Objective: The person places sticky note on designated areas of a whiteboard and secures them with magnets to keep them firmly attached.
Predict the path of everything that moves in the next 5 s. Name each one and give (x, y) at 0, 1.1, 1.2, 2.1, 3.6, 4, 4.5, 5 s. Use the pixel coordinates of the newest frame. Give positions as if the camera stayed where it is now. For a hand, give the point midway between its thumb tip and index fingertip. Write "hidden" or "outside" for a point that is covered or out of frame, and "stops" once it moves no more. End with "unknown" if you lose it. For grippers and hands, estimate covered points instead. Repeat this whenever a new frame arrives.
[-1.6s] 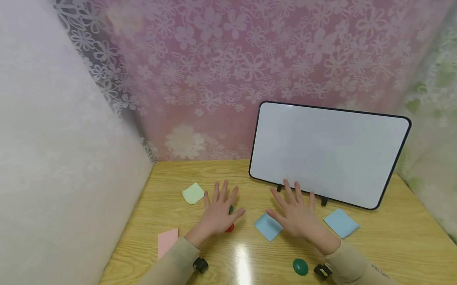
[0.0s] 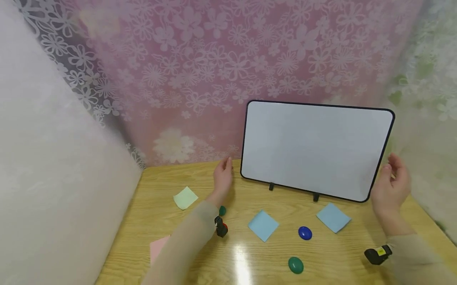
black-framed whiteboard: (314, 150) (313, 149) (313, 149) (311, 149) (290, 153) (285, 153) (280, 152) (276, 152)
left hand: (234, 157) (249, 148) (249, 148) (248, 150) (229, 163) (225, 165) (222, 167) (219, 168)
right hand: (391, 158) (380, 160) (381, 161) (379, 163) (357, 161) (352, 159) (346, 157) (341, 156)

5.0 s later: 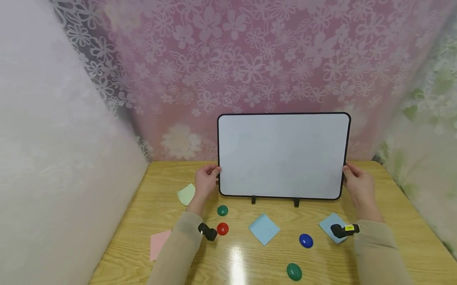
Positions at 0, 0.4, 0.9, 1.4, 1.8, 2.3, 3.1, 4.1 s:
left hand: (225, 167) (222, 167) (223, 167) (222, 167) (213, 175) (194, 191) (176, 226) (177, 235)
right hand: (347, 164) (343, 163) (344, 164) (345, 163) (346, 171) (338, 187) (310, 229) (308, 245)

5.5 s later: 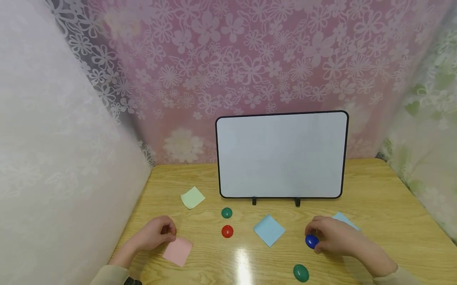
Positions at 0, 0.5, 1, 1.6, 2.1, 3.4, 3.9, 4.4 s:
pink sticky note: (178, 250) (178, 244) (179, 237) (180, 233) (180, 230) (190, 219) (205, 212) (217, 209)
blue round magnet: (312, 241) (312, 241) (312, 241) (313, 242) (314, 241) (304, 228) (297, 221) (292, 216)
left hand: (180, 234) (179, 231) (181, 226) (180, 223) (179, 220) (188, 210) (202, 204) (214, 201)
right hand: (314, 244) (314, 245) (315, 244) (316, 245) (315, 244) (306, 230) (298, 223) (294, 218)

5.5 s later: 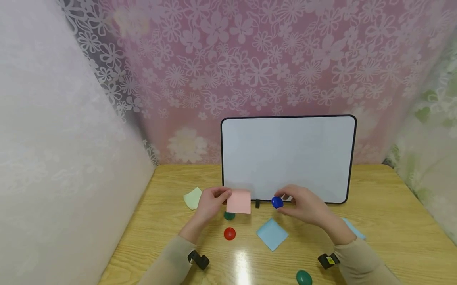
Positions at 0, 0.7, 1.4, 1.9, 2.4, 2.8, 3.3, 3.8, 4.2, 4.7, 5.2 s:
pink sticky note: (239, 201) (240, 195) (244, 181) (246, 170) (247, 161) (246, 155) (246, 151) (246, 146) (245, 143) stops
blue round magnet: (277, 202) (269, 189) (266, 177) (262, 166) (259, 156) (252, 150) (250, 141) (248, 137) (247, 134) stops
left hand: (237, 190) (239, 184) (242, 171) (243, 161) (244, 152) (244, 147) (244, 141) (243, 137) (243, 133) stops
right hand: (280, 204) (273, 192) (270, 179) (265, 169) (263, 158) (257, 152) (254, 143) (253, 137) (250, 134) stops

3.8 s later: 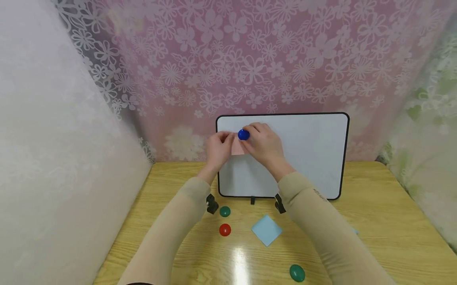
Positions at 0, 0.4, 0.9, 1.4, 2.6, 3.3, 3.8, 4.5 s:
left hand: (238, 134) (238, 131) (236, 129) (237, 128) (232, 129) (231, 131) (232, 139) (234, 160)
right hand: (248, 135) (245, 132) (244, 131) (244, 129) (247, 131) (255, 135) (263, 140) (264, 170)

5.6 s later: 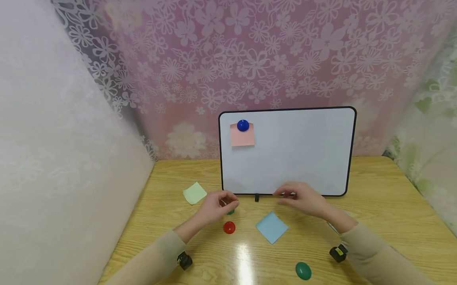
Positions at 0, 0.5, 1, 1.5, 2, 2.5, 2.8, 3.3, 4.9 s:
left hand: (243, 202) (236, 217) (235, 225) (236, 228) stops
right hand: (280, 199) (298, 207) (333, 207) (357, 216) (359, 220) stops

